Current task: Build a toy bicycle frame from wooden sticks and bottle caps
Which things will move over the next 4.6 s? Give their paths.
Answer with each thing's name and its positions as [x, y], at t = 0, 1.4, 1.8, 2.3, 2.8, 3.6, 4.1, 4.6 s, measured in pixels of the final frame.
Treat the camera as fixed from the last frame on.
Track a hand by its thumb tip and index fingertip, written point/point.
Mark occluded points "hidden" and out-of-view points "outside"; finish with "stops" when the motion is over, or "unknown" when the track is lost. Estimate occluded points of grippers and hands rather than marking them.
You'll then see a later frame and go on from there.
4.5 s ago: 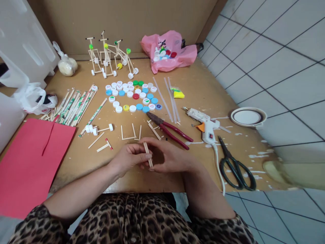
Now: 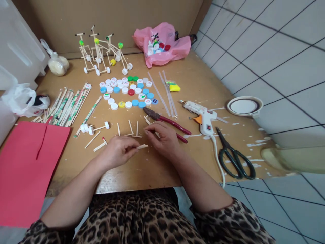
U-shaped wooden stick frame: [125, 130] [123, 132] [124, 130] [124, 119] [120, 119] stops
pair of short wooden sticks: [140, 147] [99, 115] [99, 115] [100, 115] [99, 115] [126, 126] [136, 131] [135, 132]
left hand: [138, 147]/[141, 152] [105, 113]/[99, 113] [105, 113]/[99, 113] [105, 112]/[99, 113] [105, 113]/[100, 113] [128, 130]/[128, 129] [140, 137]/[137, 137] [140, 137]/[135, 135]
right hand: [146, 130]/[145, 134] [121, 134]/[123, 134] [119, 130]/[122, 132] [120, 118]/[122, 123] [125, 111]/[125, 114] [140, 119]/[139, 122] [132, 130]/[135, 128] [131, 133]/[135, 132]

